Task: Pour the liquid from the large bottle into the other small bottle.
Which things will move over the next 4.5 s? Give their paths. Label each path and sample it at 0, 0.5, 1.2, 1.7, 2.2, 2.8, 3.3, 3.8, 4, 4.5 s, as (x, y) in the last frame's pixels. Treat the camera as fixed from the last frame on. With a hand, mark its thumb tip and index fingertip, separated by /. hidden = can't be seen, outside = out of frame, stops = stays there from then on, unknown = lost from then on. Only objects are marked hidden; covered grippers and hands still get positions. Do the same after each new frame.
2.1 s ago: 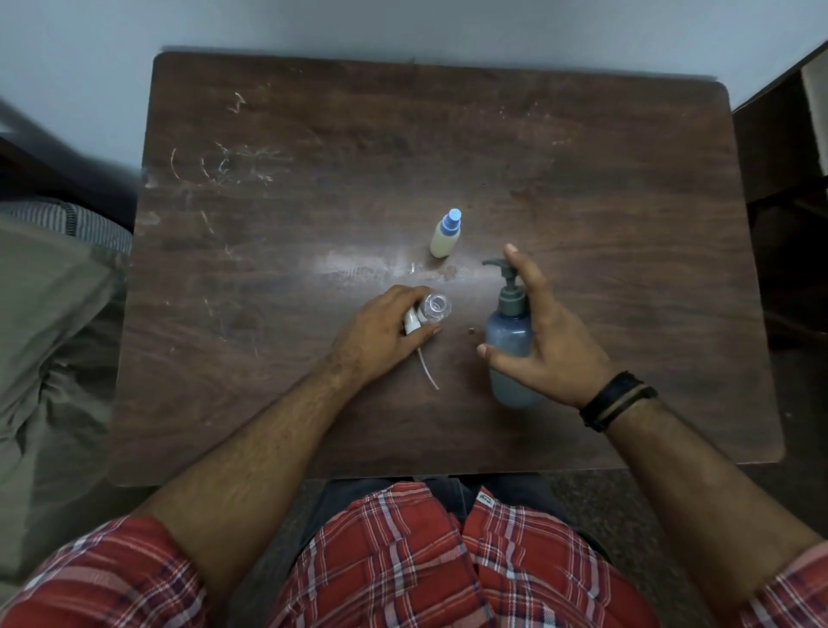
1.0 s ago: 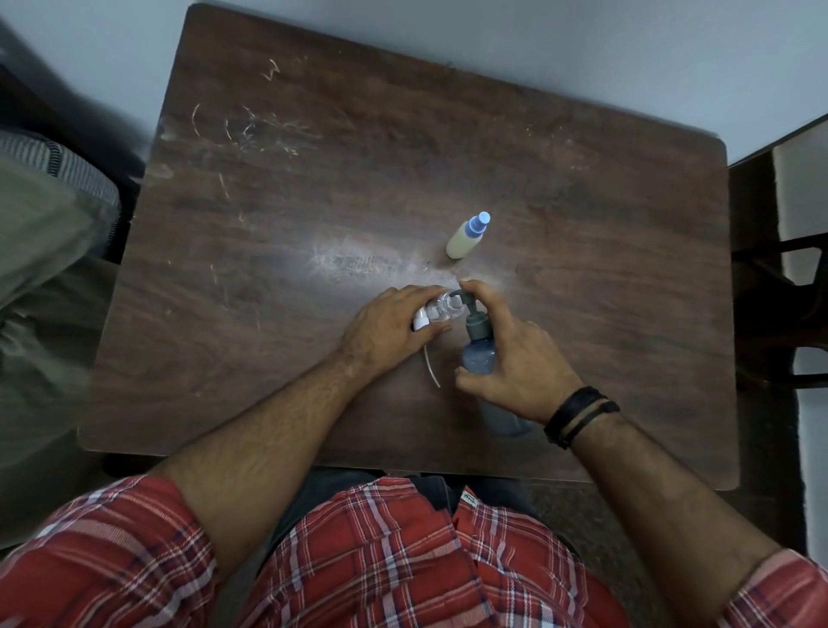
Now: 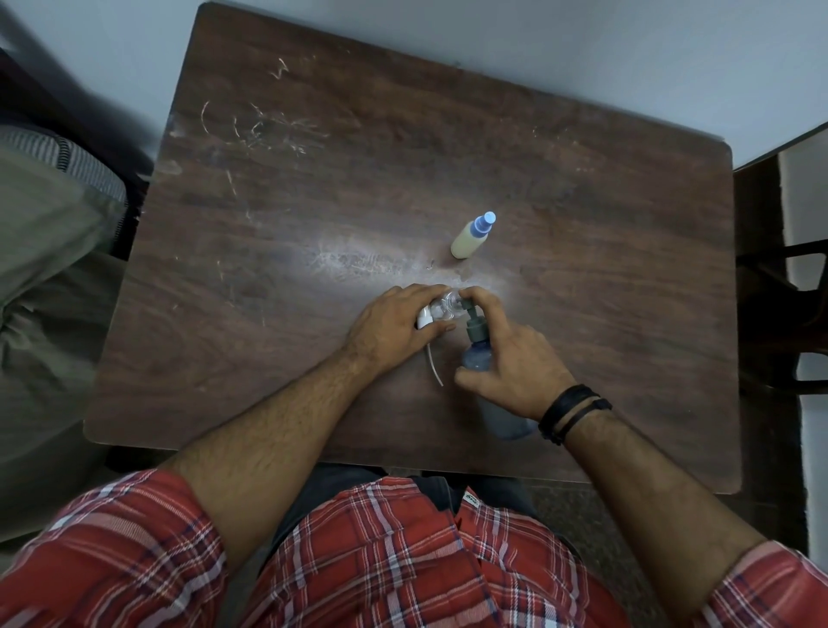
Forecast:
large blue pump bottle: (492, 374) (491, 370) (490, 373) (491, 373) (491, 374) (496, 356) stops
small clear bottle: (439, 309) (439, 308) (439, 308) (439, 308) (439, 307) (443, 292) stops
right hand: (458, 366)/(463, 287) (455, 359)/(465, 286) (453, 362)/(465, 287) (456, 359)/(467, 295) (455, 363)/(462, 287) (461, 345)/(464, 273) stops

